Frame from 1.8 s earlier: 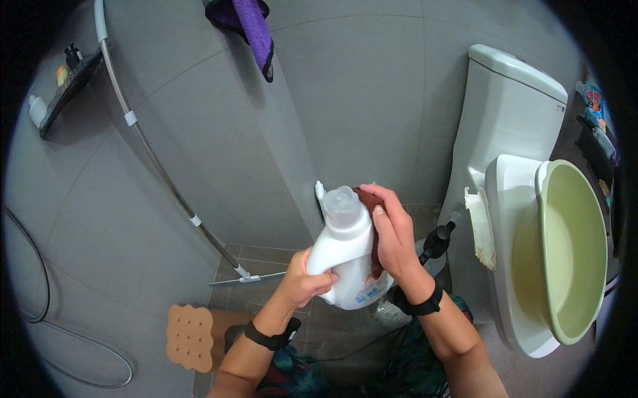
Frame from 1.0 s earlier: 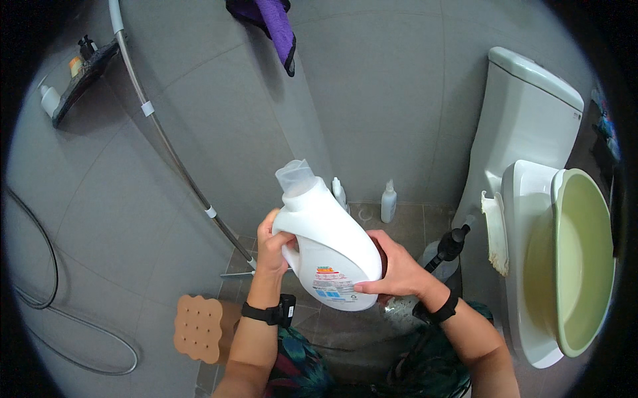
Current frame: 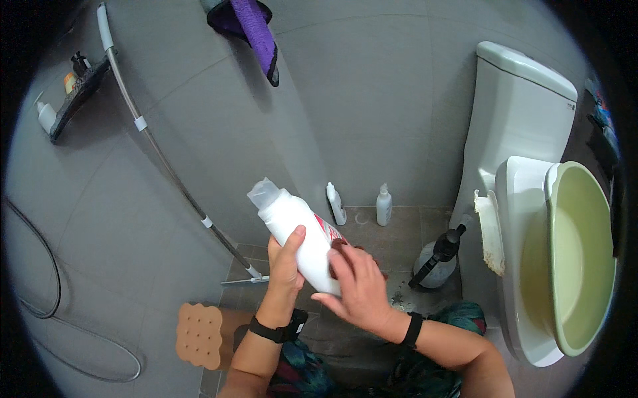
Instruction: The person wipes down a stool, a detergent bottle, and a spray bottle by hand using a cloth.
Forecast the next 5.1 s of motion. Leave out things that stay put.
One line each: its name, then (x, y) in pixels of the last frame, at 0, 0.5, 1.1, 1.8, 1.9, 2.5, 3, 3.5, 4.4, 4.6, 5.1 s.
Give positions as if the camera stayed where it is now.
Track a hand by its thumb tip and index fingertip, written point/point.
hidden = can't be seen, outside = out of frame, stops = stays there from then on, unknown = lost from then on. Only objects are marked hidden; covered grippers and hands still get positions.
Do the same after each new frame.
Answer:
large white detergent bottle with pink label: (306, 239) (356, 278) (331, 272) (292, 257) (283, 253) (318, 272) (340, 281) (353, 285) (340, 276) (349, 295) (325, 289)
brown cloth: (344, 253) (384, 256) (374, 258) (340, 255) (333, 254) (354, 241) (373, 242) (351, 236) (356, 245) (351, 237) (368, 288)
left hand: (301, 228)/(298, 215) (355, 293)/(353, 245) (323, 295)/(324, 238) (276, 265)/(278, 220) (265, 257)/(267, 218) (317, 289)/(310, 224) (342, 303)/(344, 245) (363, 299)/(357, 247) (348, 286)/(338, 242) (362, 307)/(358, 256) (319, 305)/(318, 243)
right hand: (322, 293)/(335, 251) (366, 209)/(353, 211) (371, 213)/(358, 215) (346, 247)/(340, 236) (338, 267)/(336, 247) (361, 215)/(348, 210) (378, 204)/(364, 203) (356, 227)/(345, 227) (355, 230)/(349, 215) (361, 224)/(352, 230) (353, 233)/(343, 242)

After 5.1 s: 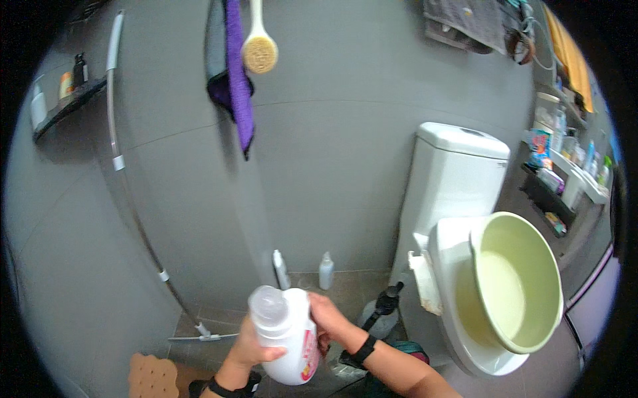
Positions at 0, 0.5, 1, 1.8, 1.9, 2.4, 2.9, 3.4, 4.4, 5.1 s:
large white detergent bottle with pink label: (288, 337) (274, 322) (263, 310) (264, 328) (264, 329) (276, 312) (276, 313) (269, 305) (281, 316) (287, 299)
brown cloth: (322, 340) (301, 333) (297, 313) (330, 329) (330, 331) (333, 321) (312, 286) (320, 302) (327, 341) (299, 359)
left hand: (286, 350)/(279, 299) (274, 336)/(263, 285) (254, 314)/(245, 278) (233, 345)/(246, 296) (231, 346)/(246, 300) (248, 312)/(243, 278) (267, 299)/(249, 283) (268, 301)/(247, 283) (260, 292)/(256, 273) (275, 295)/(279, 302)
right hand: (306, 293)/(296, 302) (303, 308)/(294, 299) (299, 308)/(297, 297) (299, 300)/(285, 305) (297, 305)/(286, 308) (306, 298)/(307, 293) (317, 290)/(314, 278) (322, 303)/(316, 289) (307, 322)/(312, 310) (289, 344)/(289, 334)

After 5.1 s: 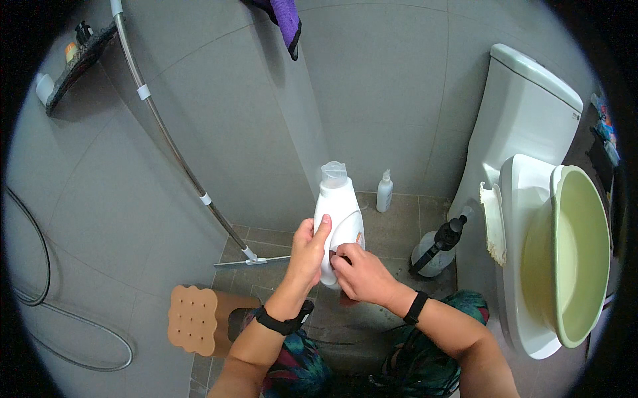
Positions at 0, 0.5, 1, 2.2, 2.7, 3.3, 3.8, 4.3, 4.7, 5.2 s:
large white detergent bottle with pink label: (340, 221) (345, 239) (329, 223) (348, 227) (328, 221) (352, 220) (379, 231) (321, 259) (266, 275) (264, 275)
brown cloth: (347, 293) (377, 219) (369, 251) (404, 246) (365, 266) (337, 344) (403, 312) (364, 318) stops
left hand: (326, 215)/(331, 224) (314, 222)/(329, 238) (281, 209)/(303, 221) (303, 220)/(312, 222) (285, 220)/(298, 221) (334, 216)/(330, 219) (376, 237)/(366, 231) (319, 274)/(309, 266) (274, 282)/(260, 280) (271, 282)/(253, 292)
right hand: (337, 275)/(339, 263) (382, 192)/(380, 187) (377, 227)/(370, 227) (384, 206)/(373, 218) (389, 238)/(356, 240) (328, 312)/(338, 308) (352, 329)/(357, 321) (364, 327)/(371, 316) stops

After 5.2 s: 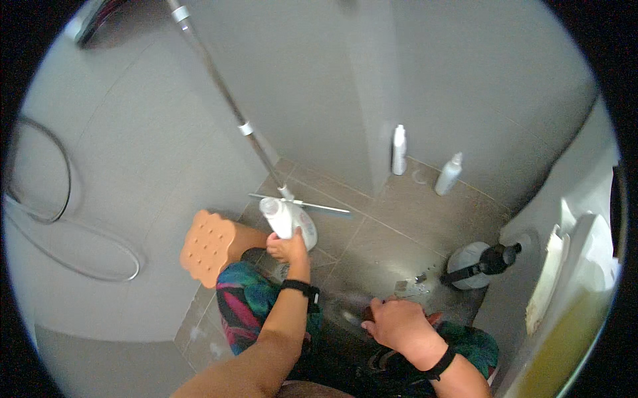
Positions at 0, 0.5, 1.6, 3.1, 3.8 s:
brown cloth: (370, 313) (421, 324) (391, 270) (407, 218) (406, 216)
white angled-neck cleaner bottle: (399, 150) (399, 150) (409, 157) (359, 197) (367, 209)
left hand: (298, 232)/(276, 236) (402, 178)/(380, 166) (395, 138)/(387, 139) (357, 148)/(369, 147) (370, 162)/(385, 158)
right hand: (366, 326)/(380, 312) (360, 331)/(375, 318) (386, 279)/(402, 270) (430, 199)/(431, 192) (429, 187)/(422, 187)

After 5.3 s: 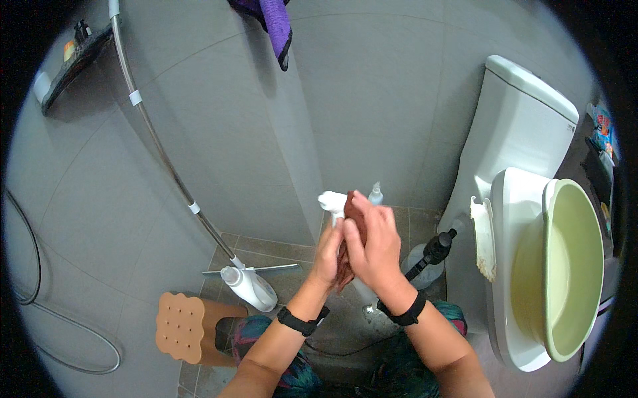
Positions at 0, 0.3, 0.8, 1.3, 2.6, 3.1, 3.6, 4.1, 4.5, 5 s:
brown cloth: (351, 234) (338, 249) (332, 251) (360, 269) (356, 274) (357, 261) (353, 271) (339, 252) (324, 272) (329, 270)
white angled-neck cleaner bottle: (336, 215) (315, 221) (322, 212) (308, 227) (331, 231) (342, 226) (300, 228) (300, 229) (315, 241) (319, 239)
left hand: (333, 218)/(354, 209) (293, 207)/(314, 192) (320, 213)/(334, 201) (273, 198)/(298, 181) (318, 216)/(322, 217) (341, 225)/(336, 219) (257, 204)/(277, 197) (275, 210)/(287, 203) (304, 225)/(320, 206) (318, 234)/(321, 223)
right hand: (345, 227)/(357, 201) (336, 242)/(343, 220) (329, 249)/(333, 213) (346, 246)/(348, 230) (364, 222)/(360, 234) (372, 218)/(363, 215) (332, 267)/(342, 237) (330, 265)/(337, 239) (325, 256)/(322, 230) (334, 255)/(338, 226)

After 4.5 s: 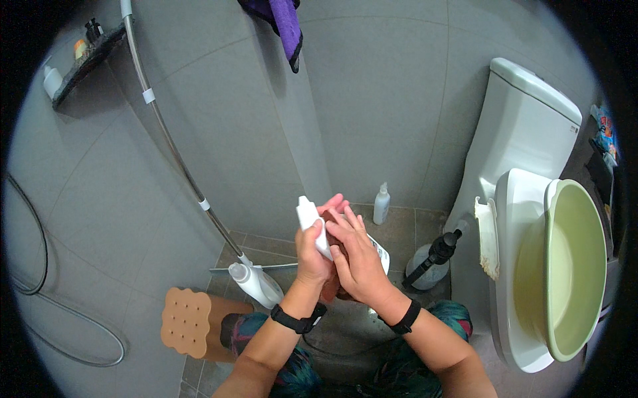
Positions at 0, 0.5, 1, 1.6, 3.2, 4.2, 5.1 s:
brown cloth: (333, 267) (337, 265) (368, 268) (354, 283) (379, 272) (371, 276) (369, 283)
white angled-neck cleaner bottle: (324, 237) (328, 234) (329, 235) (312, 227) (216, 270) (244, 293) (247, 286)
left hand: (314, 221)/(330, 203) (327, 229)/(331, 218) (312, 227)/(320, 217) (276, 211)/(287, 202) (213, 245)/(207, 245) (235, 282)/(232, 283) (364, 198)/(352, 190)
right hand: (334, 251)/(332, 225) (343, 250)/(347, 222) (370, 220)/(360, 230) (361, 241)/(363, 253) (373, 235)/(385, 242) (368, 244)/(379, 247) (356, 290)/(368, 286)

